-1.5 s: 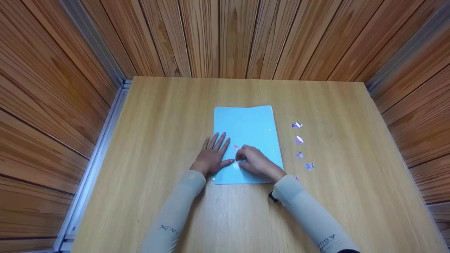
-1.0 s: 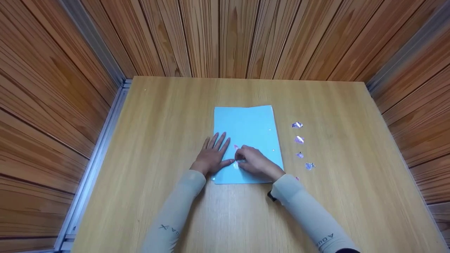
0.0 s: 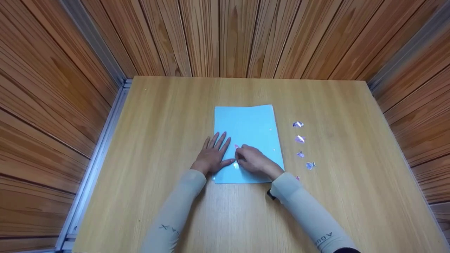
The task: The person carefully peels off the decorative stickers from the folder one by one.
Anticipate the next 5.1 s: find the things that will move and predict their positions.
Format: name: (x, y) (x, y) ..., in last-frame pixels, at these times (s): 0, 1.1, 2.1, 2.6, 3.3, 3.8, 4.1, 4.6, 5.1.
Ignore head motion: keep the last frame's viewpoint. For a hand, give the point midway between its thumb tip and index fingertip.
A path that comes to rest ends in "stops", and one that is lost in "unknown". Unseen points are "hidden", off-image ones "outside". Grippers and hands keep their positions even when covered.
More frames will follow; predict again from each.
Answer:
shiny pink and white sticker: (236, 164) (238, 164) (241, 167) (249, 173) (256, 187) (257, 194) (257, 198) stops
right hand: (240, 161) (242, 159) (246, 161) (253, 170) (260, 185) (258, 191) (259, 195) unknown

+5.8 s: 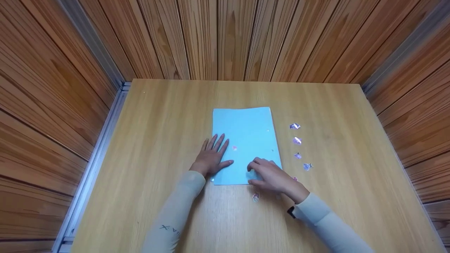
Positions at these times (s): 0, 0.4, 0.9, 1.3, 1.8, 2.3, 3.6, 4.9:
right hand: (250, 177) (248, 168) (242, 159) unknown

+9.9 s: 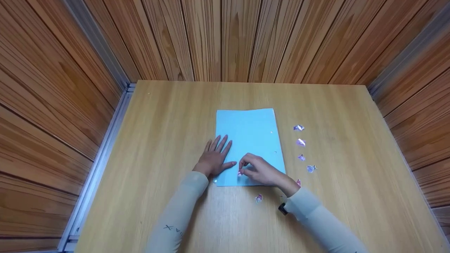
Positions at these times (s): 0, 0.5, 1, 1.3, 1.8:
small pink sticker: (240, 173) (237, 190) (234, 198) (234, 199) hidden
right hand: (243, 170) (239, 187) (236, 196) (235, 196) unknown

